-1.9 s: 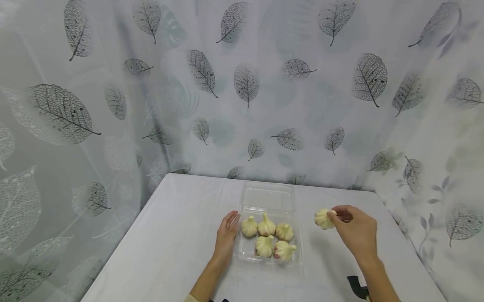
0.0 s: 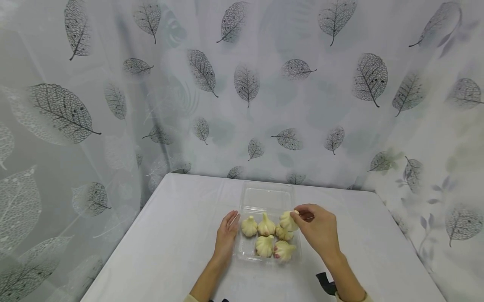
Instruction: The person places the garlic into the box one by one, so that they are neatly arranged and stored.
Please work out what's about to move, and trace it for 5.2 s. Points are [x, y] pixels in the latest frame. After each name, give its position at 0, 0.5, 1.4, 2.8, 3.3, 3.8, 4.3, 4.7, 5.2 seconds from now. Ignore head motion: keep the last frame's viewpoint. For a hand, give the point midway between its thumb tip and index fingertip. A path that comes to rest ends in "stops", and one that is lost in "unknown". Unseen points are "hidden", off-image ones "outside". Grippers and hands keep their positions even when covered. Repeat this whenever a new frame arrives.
white garlic bulb: [288, 221] [280, 223] [263, 225] [247, 242] stops
right hand: [296, 214] [287, 215] [268, 218] [251, 232] [249, 236] [249, 238] [254, 234] [270, 228] [299, 211]

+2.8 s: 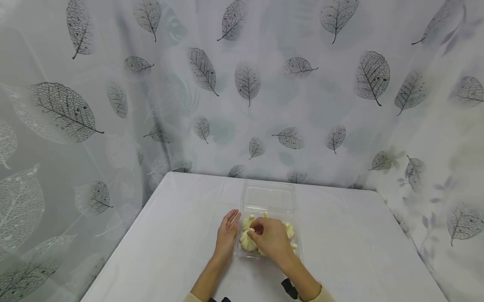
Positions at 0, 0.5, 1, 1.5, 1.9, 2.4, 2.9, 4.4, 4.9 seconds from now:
left hand: [238, 218] [238, 217] [238, 218] [239, 218] [238, 217] [239, 209] [243, 205] stops
right hand: [252, 231] [250, 236] [249, 237] [255, 233] [270, 227] [300, 211] [304, 208] [302, 212] [301, 213]

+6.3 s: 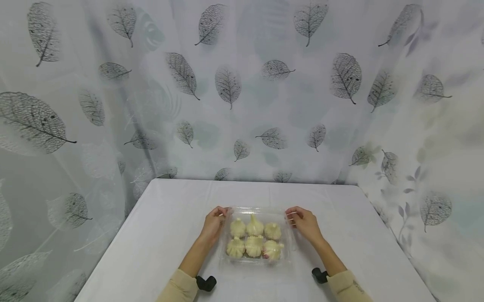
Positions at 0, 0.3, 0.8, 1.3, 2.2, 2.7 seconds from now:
left hand: [229, 217] [228, 216] [227, 218] [225, 227] [225, 250] [225, 255]
right hand: [291, 214] [289, 215] [291, 222] [292, 234] [293, 256] [292, 262]

